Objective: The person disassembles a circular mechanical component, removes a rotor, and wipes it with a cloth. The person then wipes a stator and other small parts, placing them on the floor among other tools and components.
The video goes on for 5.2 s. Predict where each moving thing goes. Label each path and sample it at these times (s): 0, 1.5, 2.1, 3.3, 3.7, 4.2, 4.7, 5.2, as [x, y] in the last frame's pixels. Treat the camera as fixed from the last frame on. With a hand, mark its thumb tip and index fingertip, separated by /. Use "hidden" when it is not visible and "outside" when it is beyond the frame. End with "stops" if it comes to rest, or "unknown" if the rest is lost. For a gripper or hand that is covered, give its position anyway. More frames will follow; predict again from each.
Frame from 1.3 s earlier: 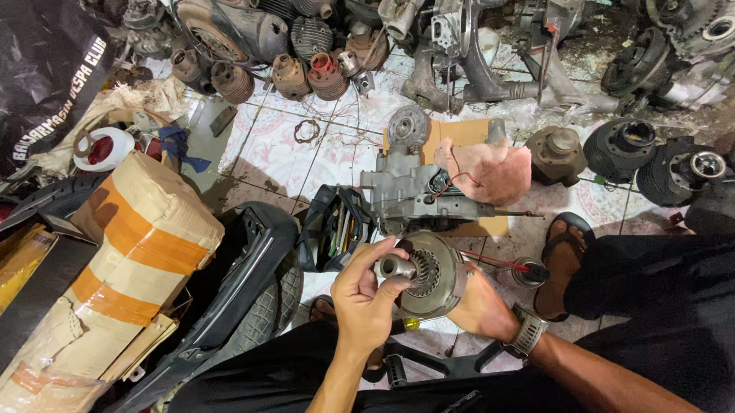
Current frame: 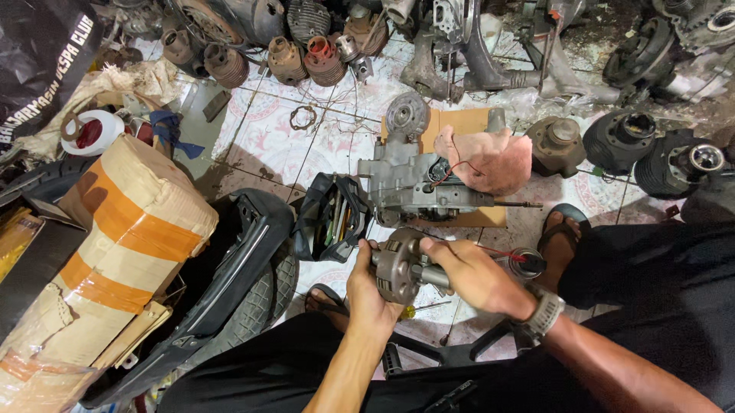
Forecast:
round metal clutch assembly: [399, 266] [377, 261] [376, 263] [395, 266] [391, 265] [398, 262] [397, 289] [401, 270]
steel socket tool with crossbar: [434, 275] [394, 271] [387, 273] [424, 274] [424, 272] [439, 274] [426, 304] [437, 274]
left hand: [366, 249]/[381, 255] [350, 257]/[373, 244] [350, 253]/[372, 242] [369, 246]/[386, 247] [349, 250]/[358, 254] [354, 241]/[380, 246] [389, 251]/[405, 285] [354, 255]/[381, 286]
right hand: [432, 242]/[433, 282] [404, 319]/[387, 292] [422, 306]/[405, 285] [430, 282]/[418, 260] [416, 292]/[416, 258] [424, 295]/[431, 258] [436, 317]/[419, 296] [432, 298]/[430, 266]

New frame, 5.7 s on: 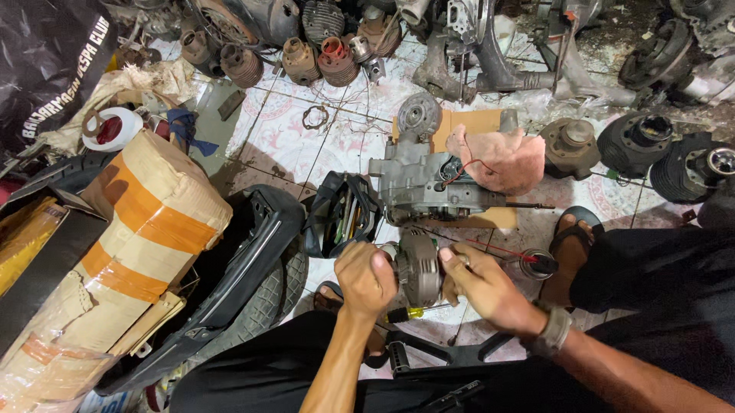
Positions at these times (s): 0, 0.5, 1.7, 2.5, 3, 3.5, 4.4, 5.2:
round metal clutch assembly: [417, 270] [400, 265] [425, 278] [394, 270] [405, 265] [415, 268] [392, 297] [379, 295]
steel socket tool with crossbar: [443, 268] [439, 268] [455, 282] [431, 269] [439, 258] [445, 283] [399, 320] [373, 313]
left hand: [377, 262]/[387, 279] [360, 235]/[363, 272] [384, 267]/[395, 288] [349, 242]/[367, 281] [356, 250]/[383, 282] [383, 262]/[384, 279] [328, 289]/[376, 250] [334, 293]/[375, 255]
right hand: [446, 257]/[437, 275] [438, 307]/[435, 255] [449, 250]/[452, 302] [435, 285]/[436, 256] [436, 272]/[447, 271] [438, 259]/[453, 299] [431, 313]/[447, 294] [439, 295]/[423, 254]

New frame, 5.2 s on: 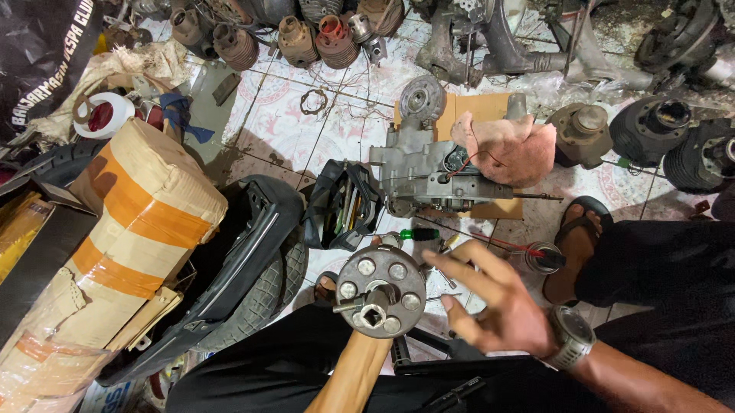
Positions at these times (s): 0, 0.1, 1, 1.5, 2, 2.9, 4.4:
round metal clutch assembly: [381, 291] [382, 290] [422, 275] [428, 281] [438, 283] [467, 291] [420, 262]
steel socket tool with crossbar: [374, 310] [378, 306] [445, 275] [459, 283] hidden hidden hidden
left hand: [335, 289]/[377, 250] [356, 275]/[405, 268] [375, 254]/[395, 282] [384, 272]/[397, 290] [385, 298]/[411, 284] [490, 354]/[433, 250] [396, 260]/[400, 240]
right hand: [445, 304]/[430, 259] [443, 315]/[420, 282] [442, 294]/[452, 279] [449, 259]/[463, 296] [455, 298]/[452, 286] [467, 290]/[450, 249] [437, 240]/[430, 229]

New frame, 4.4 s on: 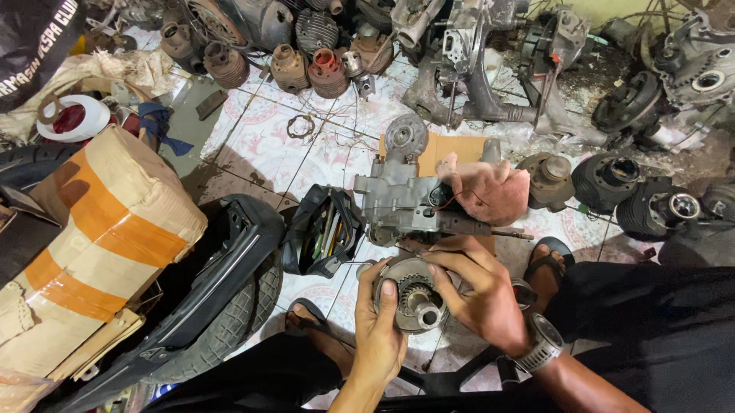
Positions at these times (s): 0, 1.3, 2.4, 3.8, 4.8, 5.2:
round metal clutch assembly: [412, 294] [411, 295] [407, 288] [278, 294] [287, 296] [329, 292]
thin wire retaining ring: hidden [415, 254] [426, 259] [423, 275] [392, 303] [392, 299]
left hand: [388, 290]/[391, 270] [396, 283]/[401, 268] [387, 273]/[393, 257] [235, 301]/[257, 288] [242, 301]/[268, 287] [291, 290]/[284, 312]
right hand: [431, 273]/[425, 262] [433, 271]/[431, 274] [430, 266]/[433, 266] [408, 278]/[409, 271] [399, 298]/[413, 300] [400, 292]/[409, 299]

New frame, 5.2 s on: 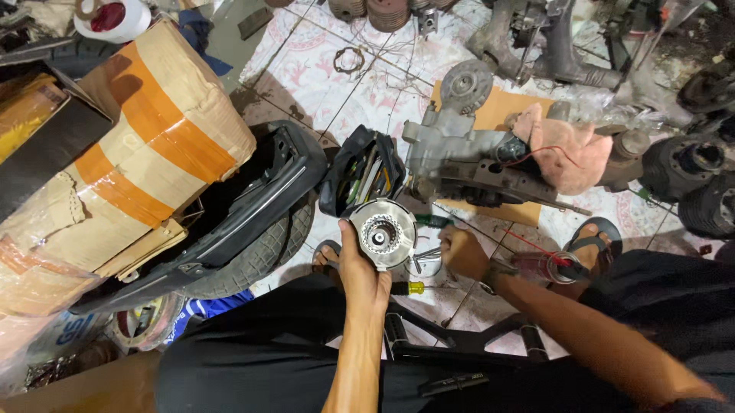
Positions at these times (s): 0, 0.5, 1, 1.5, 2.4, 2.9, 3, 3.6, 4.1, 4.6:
round metal clutch assembly: [381, 234] [435, 255] [452, 259] [454, 260] [381, 238] [369, 248] [373, 245] [374, 242] stops
flat ring-shaped clutch friction plate: hidden hidden hidden hidden [478, 205] [479, 201] [471, 199] [466, 195] [461, 203] [461, 204]
left hand: [348, 224]/[329, 248] [391, 246]/[417, 230] [410, 246]/[438, 229] [414, 246]/[444, 232] [359, 226]/[372, 227] [353, 235]/[354, 243] [353, 231]/[358, 236] [355, 236]/[365, 239] [357, 229]/[367, 233] [357, 226]/[361, 231]
right hand: [440, 247]/[449, 256] [442, 312]/[441, 222] [450, 308]/[470, 222] [454, 306]/[471, 228] [473, 244]/[487, 183] [472, 239]/[484, 182] [472, 235]/[480, 186] [469, 228]/[472, 180] [460, 234]/[465, 185] [459, 234]/[463, 187]

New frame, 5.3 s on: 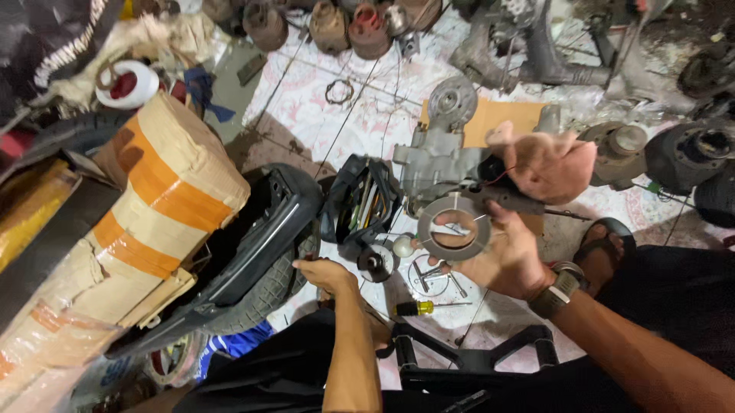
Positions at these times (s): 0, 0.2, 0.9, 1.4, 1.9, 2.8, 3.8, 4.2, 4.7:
flat ring-shaped clutch friction plate: [454, 227] [457, 231] [420, 236] [418, 249] [421, 255] [428, 275] [420, 271] [406, 269] [404, 261]
pink cloth rag: [546, 163] [546, 163] [527, 163] [545, 149] [694, 156] [474, 216] [476, 223] [455, 238] [467, 240]
left hand: [296, 270]/[317, 262] [322, 220]/[352, 206] [376, 237]/[418, 223] [370, 244]/[408, 219] [374, 247]/[413, 220] [392, 257]/[442, 244] [383, 252]/[438, 240] [384, 249]/[440, 229] [352, 243]/[423, 212]
right hand: [499, 211]/[436, 228] [497, 208]/[438, 230] [547, 173]/[529, 184] [560, 164]/[564, 171] outside/[642, 269] [448, 275]/[422, 251] [463, 267]/[424, 238] [417, 300]/[399, 283] [444, 303]/[447, 281]

